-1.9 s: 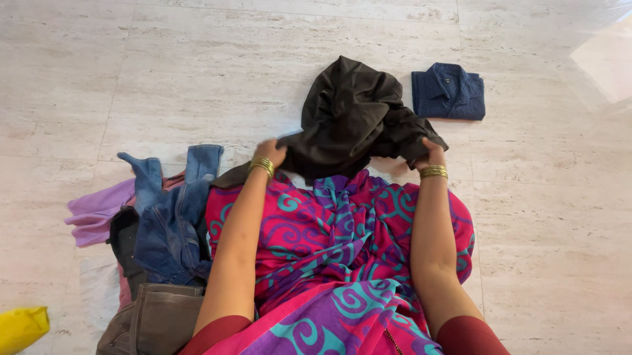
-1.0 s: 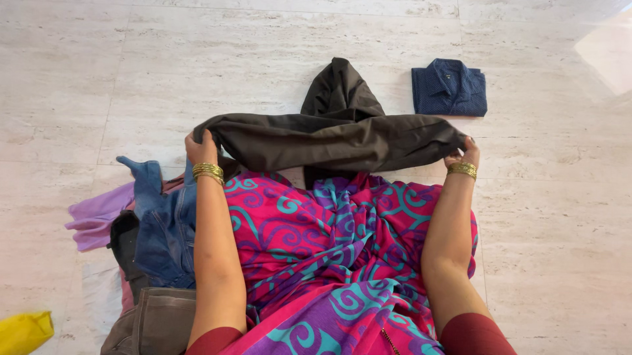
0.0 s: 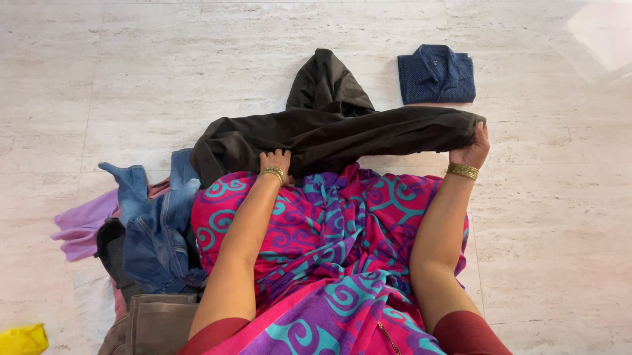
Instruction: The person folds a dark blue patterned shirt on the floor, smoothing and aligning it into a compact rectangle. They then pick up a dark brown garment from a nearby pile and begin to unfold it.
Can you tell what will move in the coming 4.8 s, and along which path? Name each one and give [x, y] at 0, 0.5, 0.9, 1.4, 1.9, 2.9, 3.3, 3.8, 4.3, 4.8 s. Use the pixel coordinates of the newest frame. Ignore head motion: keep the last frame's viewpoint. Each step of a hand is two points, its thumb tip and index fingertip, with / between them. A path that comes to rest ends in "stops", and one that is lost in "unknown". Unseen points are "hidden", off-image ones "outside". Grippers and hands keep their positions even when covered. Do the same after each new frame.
dark brown trousers: [331, 130] [341, 133] [340, 134] [337, 136] [333, 139] [337, 139] [337, 141] [338, 141] [341, 144] [333, 144]
pile of clothes with blue jeans: [150, 242] [150, 242] [150, 242] [150, 242] [150, 242] [150, 242] [150, 242] [150, 242] [150, 242] [128, 259]
left hand: [290, 182]/[285, 155] [276, 139]/[271, 138] [276, 142]/[265, 141] [292, 158]/[287, 155] [277, 169]/[280, 163] [263, 141]/[255, 140] [256, 145]/[252, 138] [249, 129]/[252, 134] [244, 149]/[234, 138] [197, 215]/[190, 206]
right hand: [480, 124]/[479, 118] [500, 132]/[493, 123] [495, 138]/[489, 126] [476, 134]/[499, 133] [482, 140]/[497, 135] [483, 142]/[494, 137] [483, 151]/[490, 137] [496, 164]/[504, 150] [488, 133]/[488, 143] [464, 130]/[465, 134]

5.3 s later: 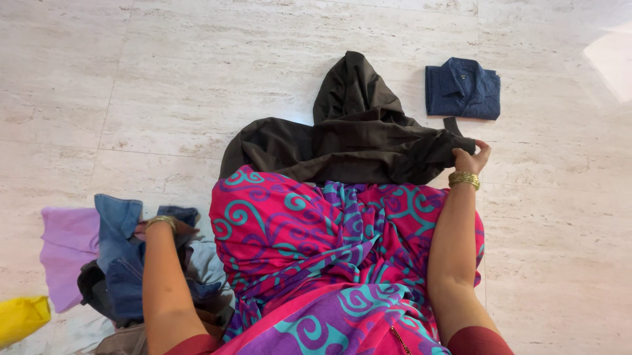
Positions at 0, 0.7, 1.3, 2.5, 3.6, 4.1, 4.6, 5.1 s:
dark brown trousers: [348, 141] [329, 135] [321, 138] [327, 145] [325, 126] [328, 124] [326, 113] [321, 90]
left hand: [195, 230]/[167, 226] [319, 142]/[317, 128] [273, 124]/[273, 117] [246, 118]/[250, 129] [285, 135]/[256, 143] [303, 157]/[288, 147] [296, 123]/[285, 118] [201, 38]/[187, 32]
right hand: [455, 145]/[480, 134] [386, 126]/[388, 112] [415, 104]/[406, 108] [420, 114]/[417, 107] [438, 152]/[443, 152] [408, 174]/[425, 149] [423, 166]/[427, 146] [476, 160]/[483, 147]

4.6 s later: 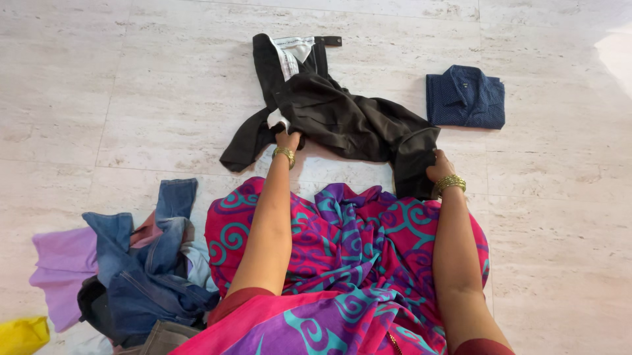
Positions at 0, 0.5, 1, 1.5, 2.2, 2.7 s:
dark brown trousers: [331, 114] [326, 92] [303, 128] [299, 127] [302, 134] [286, 140]
left hand: [301, 125]/[290, 121] [205, 43]/[191, 37] [183, 136]/[187, 138] [187, 147]/[166, 161] [186, 150]/[184, 166] [188, 153]/[141, 151]
right hand: [430, 167]/[434, 147] [485, 161]/[492, 148] [427, 165]/[462, 162] [468, 142]/[474, 144] [434, 172]/[461, 168] [405, 159]/[413, 162]

